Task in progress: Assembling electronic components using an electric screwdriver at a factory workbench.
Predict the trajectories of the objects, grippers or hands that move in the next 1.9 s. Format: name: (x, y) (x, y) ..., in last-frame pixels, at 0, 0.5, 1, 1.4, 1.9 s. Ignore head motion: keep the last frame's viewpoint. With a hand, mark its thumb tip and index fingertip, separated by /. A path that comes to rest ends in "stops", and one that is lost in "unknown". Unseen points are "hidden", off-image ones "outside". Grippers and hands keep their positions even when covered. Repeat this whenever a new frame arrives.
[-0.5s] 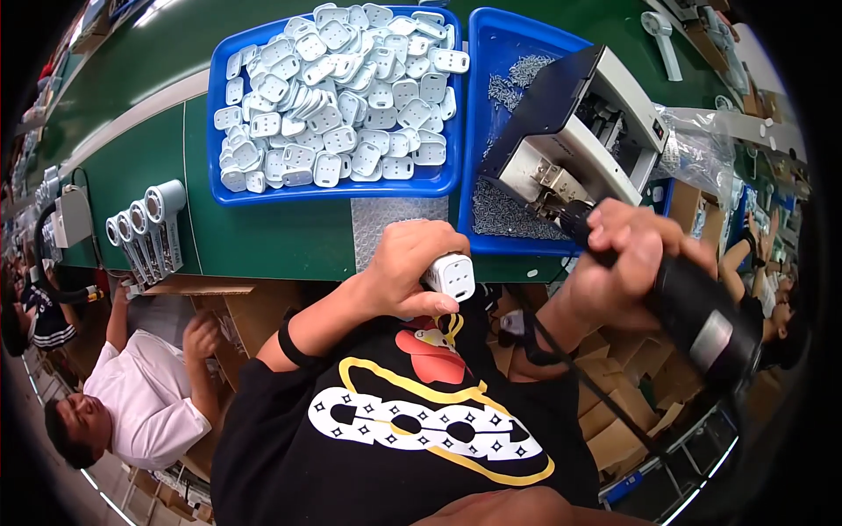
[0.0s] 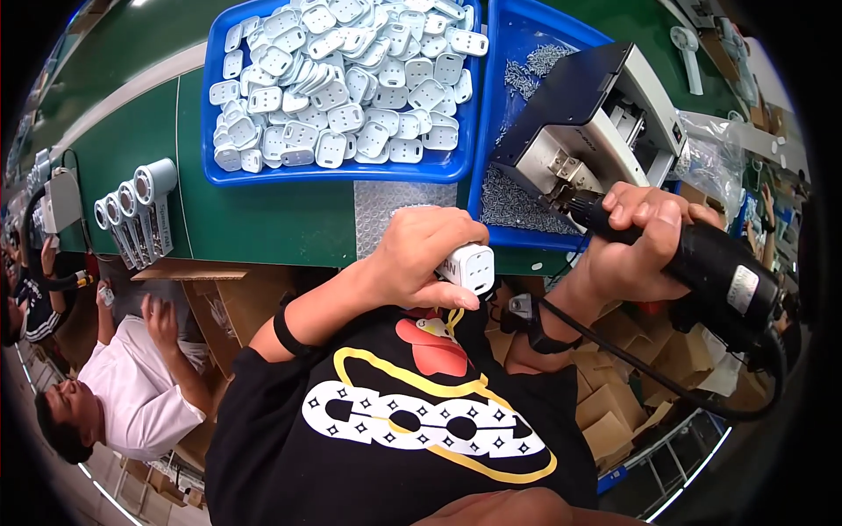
white handheld fan body: (467, 267) (475, 270) (478, 269) (472, 269) (486, 263)
black electric screwdriver: (684, 254) (676, 256) (625, 369) (619, 373) (687, 274)
left hand: (481, 315)/(480, 241) (487, 317)/(486, 246) (489, 313)/(487, 244) (485, 318)/(483, 245) (498, 311)/(491, 235)
right hand: (672, 221)/(704, 215) (672, 214)/(700, 209) (655, 415)/(710, 352) (627, 421)/(684, 369) (686, 239)/(724, 233)

